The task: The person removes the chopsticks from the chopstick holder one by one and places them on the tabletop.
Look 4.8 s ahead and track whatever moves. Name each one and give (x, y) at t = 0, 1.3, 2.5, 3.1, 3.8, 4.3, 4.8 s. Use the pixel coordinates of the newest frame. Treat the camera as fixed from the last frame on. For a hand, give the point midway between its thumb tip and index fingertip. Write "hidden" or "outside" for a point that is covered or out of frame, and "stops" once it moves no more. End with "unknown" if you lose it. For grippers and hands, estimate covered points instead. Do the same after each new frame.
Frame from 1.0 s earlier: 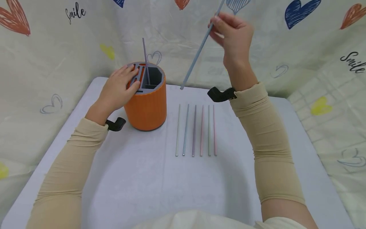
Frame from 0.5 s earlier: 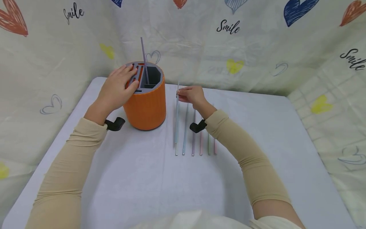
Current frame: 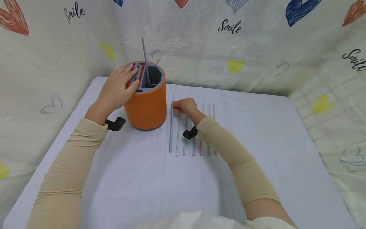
light purple chopstick: (146, 64) (146, 64) (148, 63) (172, 37) (225, 105) (225, 122) (223, 127)
right hand: (177, 103) (183, 66) (148, 49) outside (232, 86) (230, 105) (228, 110)

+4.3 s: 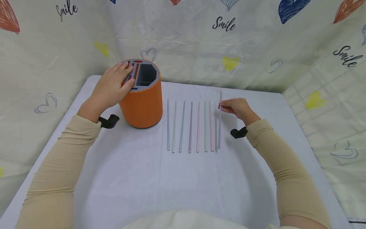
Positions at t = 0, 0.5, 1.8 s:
light purple chopstick: (220, 119) (218, 124) (217, 127)

